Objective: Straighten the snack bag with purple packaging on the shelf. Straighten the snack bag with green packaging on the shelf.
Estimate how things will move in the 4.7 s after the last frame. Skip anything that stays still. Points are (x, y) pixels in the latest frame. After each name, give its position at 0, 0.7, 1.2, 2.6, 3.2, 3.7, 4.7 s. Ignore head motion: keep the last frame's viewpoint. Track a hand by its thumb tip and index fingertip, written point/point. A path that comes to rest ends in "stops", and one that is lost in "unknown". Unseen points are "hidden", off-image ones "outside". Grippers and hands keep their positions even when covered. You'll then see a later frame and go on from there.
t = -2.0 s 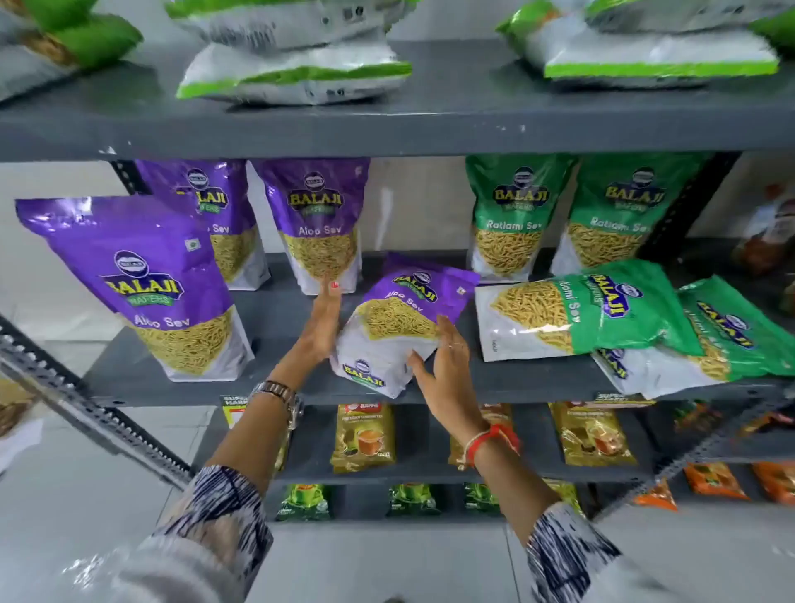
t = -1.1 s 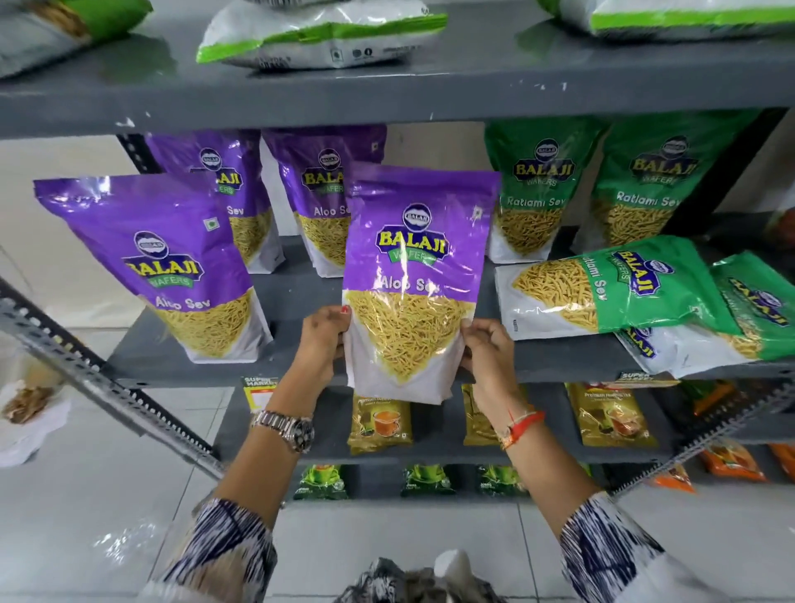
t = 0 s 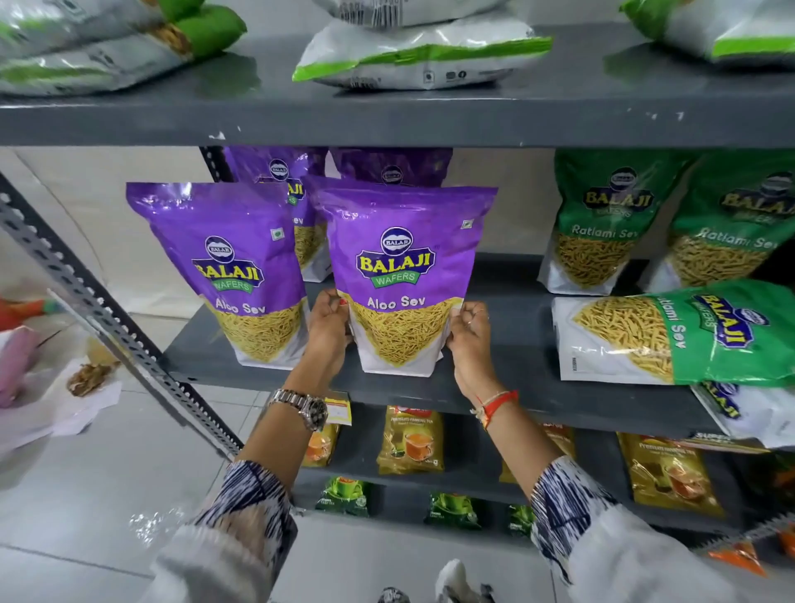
green Balaji Ratlami Sev bag: (677, 336) (677, 336) (665, 339) (669, 335) (612, 284) stops
green Balaji Ratlami Sev bag: (758, 410) (758, 410) (758, 410) (758, 410) (758, 410) (758, 410) outside
left hand: (342, 308)/(350, 297) (396, 370)/(387, 368) (622, 282)/(611, 286) (573, 339)/(570, 346) (545, 294)/(546, 285) (543, 316)/(549, 313) (776, 333)/(750, 342)
right hand: (453, 307)/(450, 310) (541, 360)/(562, 362) (664, 374)/(665, 377) (777, 353)/(773, 361) (689, 290)/(687, 286) (788, 315)/(793, 303) outside

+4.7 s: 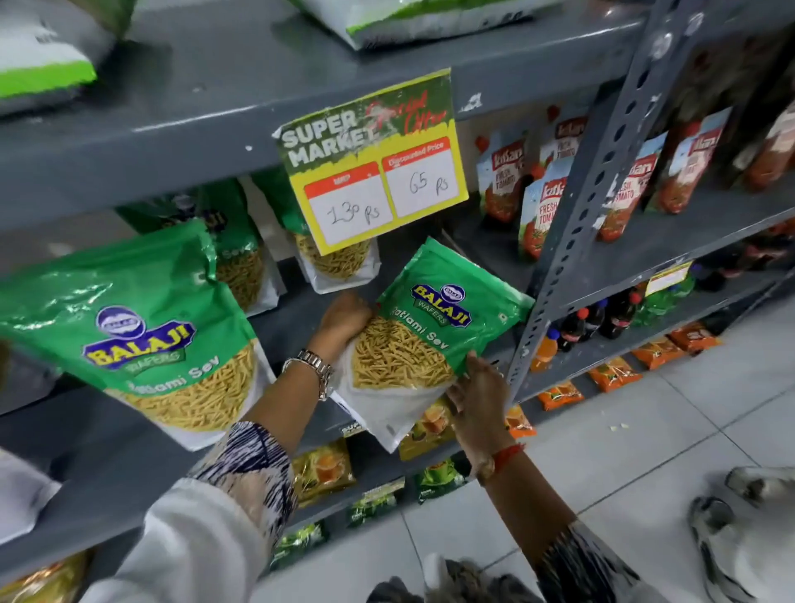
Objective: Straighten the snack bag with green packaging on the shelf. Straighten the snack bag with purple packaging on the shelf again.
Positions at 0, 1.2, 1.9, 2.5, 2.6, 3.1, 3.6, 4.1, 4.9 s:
green Balaji Ratlami Sev bag: (149, 348) (149, 348) (149, 348) (149, 348) (149, 348) (159, 349) (184, 349) (218, 336) (269, 324)
green Balaji Ratlami Sev bag: (420, 338) (379, 280) (382, 281) (390, 283) stops
left hand: (382, 306)/(375, 317) (310, 312)/(316, 304) (326, 312)/(347, 305) (324, 339)/(331, 331) (301, 370)/(314, 355) (108, 400)/(109, 386) (142, 397)/(144, 383) (167, 388)/(168, 373) outside
right hand: (464, 360)/(451, 358) (439, 265)/(434, 263) (435, 280)/(407, 280) (447, 302)/(441, 299) (447, 330)/(452, 320) (260, 359)/(272, 340) (240, 361)/(256, 348) (271, 355)/(278, 341) (55, 470)/(60, 463)

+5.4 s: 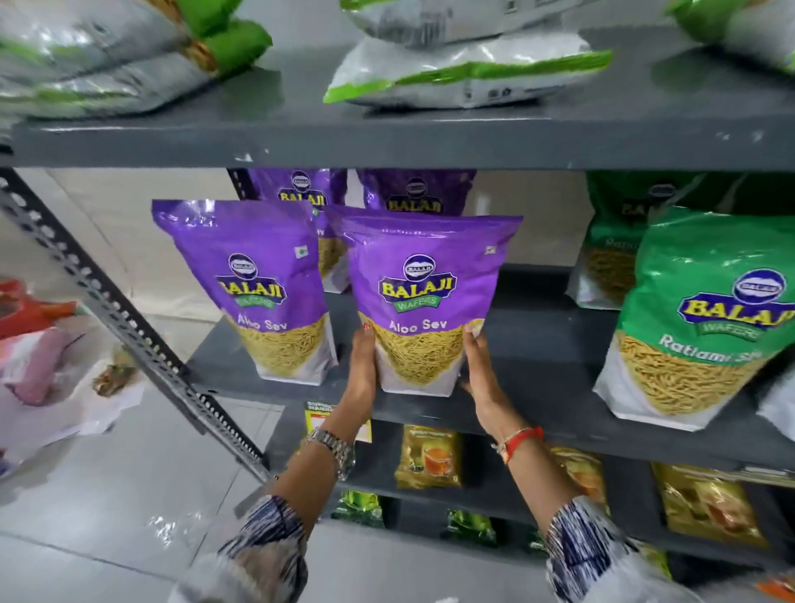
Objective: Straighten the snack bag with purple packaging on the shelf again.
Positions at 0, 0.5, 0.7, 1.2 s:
left hand: (376, 327)/(385, 328) (359, 329)/(371, 331) (324, 363)/(339, 361) (226, 322)/(247, 318)
right hand: (462, 326)/(447, 328) (451, 326)/(445, 325) (447, 348)/(457, 338) (307, 341)/(334, 323)

